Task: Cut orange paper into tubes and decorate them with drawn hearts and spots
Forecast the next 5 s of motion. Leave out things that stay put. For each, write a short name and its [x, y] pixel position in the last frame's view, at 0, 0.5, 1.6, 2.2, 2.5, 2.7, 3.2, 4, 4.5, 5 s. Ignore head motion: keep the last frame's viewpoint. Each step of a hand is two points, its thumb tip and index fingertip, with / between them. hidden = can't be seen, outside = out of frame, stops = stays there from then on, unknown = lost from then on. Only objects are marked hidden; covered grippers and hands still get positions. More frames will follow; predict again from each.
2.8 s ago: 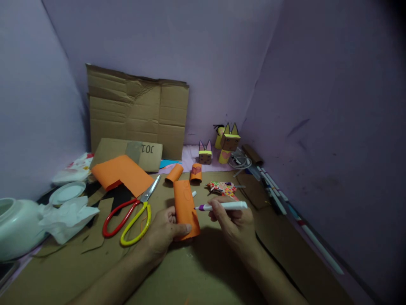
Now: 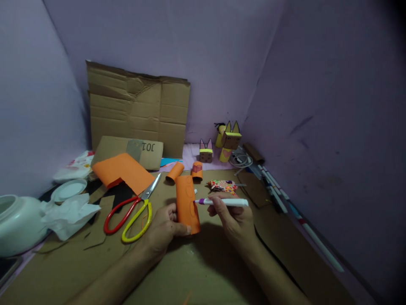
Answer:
long orange paper tube: [187, 205] [184, 203] [187, 205] [188, 205] [187, 205] [186, 205] [185, 203] [193, 211] [205, 228] [194, 225]
white marker with purple tip: [221, 202] [221, 205] [223, 202] [219, 205] [219, 206] [218, 208] [220, 205] [228, 196] [226, 203] [249, 190]
left hand: [192, 232]/[195, 209] [190, 229]/[192, 205] [192, 233]/[194, 208] [193, 233]/[194, 211] [192, 232]/[195, 211] [191, 232]/[194, 210] [190, 231]/[192, 207] [195, 232]/[196, 222] [210, 244]/[210, 229] [206, 233]/[198, 228]
right hand: [213, 199]/[207, 204] [213, 199]/[208, 207] [215, 198]/[210, 202] [212, 202]/[206, 207] [211, 201]/[205, 209] [210, 203]/[204, 212] [213, 200]/[209, 211] [215, 193]/[218, 186] [206, 203]/[215, 195] [246, 183]/[233, 181]

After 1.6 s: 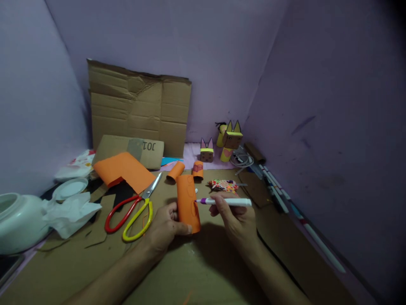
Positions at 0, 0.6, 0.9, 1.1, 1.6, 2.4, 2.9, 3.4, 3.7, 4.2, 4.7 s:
long orange paper tube: [188, 204] [188, 204] [188, 204] [187, 204] [186, 202] [194, 210] [206, 227] [195, 224] stops
white marker with purple tip: [224, 202] [220, 204] [220, 205] [219, 207] [222, 204] [229, 195] [227, 203] [251, 190] [238, 200] [235, 201] [233, 200]
left hand: [193, 232]/[195, 207] [194, 232]/[195, 210] [193, 231]/[195, 210] [192, 231]/[195, 209] [191, 230]/[193, 206] [196, 231]/[197, 221] [212, 243]/[211, 228] [207, 232]/[199, 227] stops
right hand: [216, 198]/[211, 201] [213, 201]/[207, 206] [212, 200]/[207, 208] [211, 202]/[206, 212] [214, 199]/[210, 211] [216, 192]/[219, 186] [207, 203]/[217, 194] [247, 183]/[234, 181] [229, 195]/[221, 195] [227, 195]/[221, 198] [224, 195]/[218, 198]

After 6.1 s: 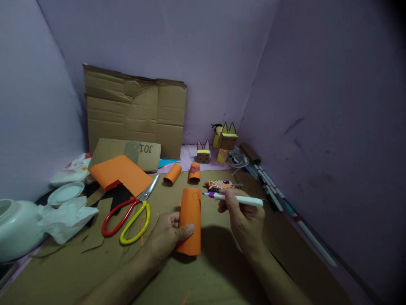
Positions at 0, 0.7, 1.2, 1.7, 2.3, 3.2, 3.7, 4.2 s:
long orange paper tube: [190, 221] [190, 218] [190, 218] [190, 218] [193, 219] [188, 207] stops
white marker with purple tip: [233, 198] [222, 207] [218, 208] [223, 204] [227, 194] [237, 197] [223, 207] [219, 208]
left hand: [199, 227]/[195, 222] [198, 234]/[196, 221] [198, 231]/[196, 220] [199, 234]/[197, 219] [197, 236]/[200, 221] [195, 226]/[191, 220] [200, 226]/[193, 219] [200, 225]/[192, 218]
right hand: [227, 191]/[219, 195] [213, 202]/[208, 207] [209, 204]/[204, 209] [214, 198]/[210, 206] [216, 190]/[215, 186] [235, 188]/[224, 195] [214, 204]/[210, 210] [210, 206]/[206, 211]

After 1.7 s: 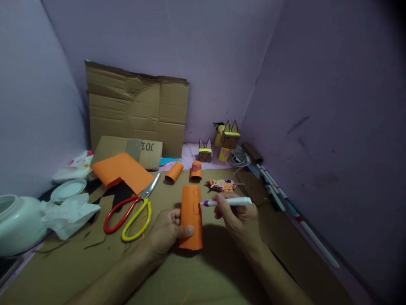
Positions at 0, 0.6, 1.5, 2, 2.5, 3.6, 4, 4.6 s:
long orange paper tube: [192, 217] [194, 217] [189, 205] [189, 205] [189, 205] [198, 217] [207, 218] [192, 210]
white marker with purple tip: [225, 202] [229, 193] [240, 196] [225, 206] [221, 207] [228, 188] [228, 198] [250, 185]
left hand: [200, 232]/[198, 218] [199, 235]/[201, 220] [197, 224]/[192, 218] [201, 225]/[194, 217] [201, 224]/[194, 216] [199, 239]/[205, 224] [211, 252]/[212, 226] [200, 237]/[194, 225]
right hand: [216, 197]/[212, 205] [218, 189]/[217, 185] [238, 187]/[226, 194] [216, 203]/[211, 209] [212, 204]/[208, 210] [225, 185]/[221, 182] [210, 204]/[217, 190] [247, 180]/[238, 178]

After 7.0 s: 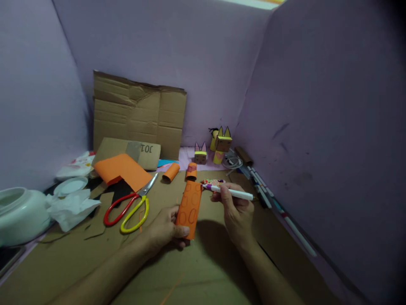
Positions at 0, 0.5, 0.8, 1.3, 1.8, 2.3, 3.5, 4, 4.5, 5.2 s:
right hand: [222, 186]/[219, 188] [222, 187]/[219, 188] [222, 188]/[218, 189] [221, 189]/[218, 190] [223, 189]/[220, 189] [222, 188]/[219, 191] [218, 192]/[214, 192] [218, 193]/[213, 194] [219, 191]/[214, 196] [225, 187]/[220, 190]

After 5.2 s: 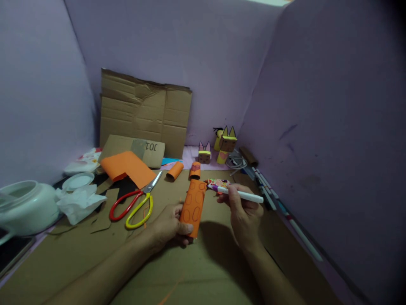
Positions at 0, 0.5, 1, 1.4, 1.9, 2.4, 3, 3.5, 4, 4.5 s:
white marker with purple tip: [235, 193] [223, 192] [232, 193] [231, 194] [230, 193] [229, 193] [229, 193] [229, 194] stops
right hand: [230, 186]/[225, 188] [226, 191]/[222, 188] [229, 190]/[224, 189] [227, 190]/[221, 190] [224, 191]/[220, 188] [224, 190]/[220, 189] [223, 191]/[219, 191] [223, 189]/[218, 190] [226, 188]/[220, 190] [226, 188]/[221, 191]

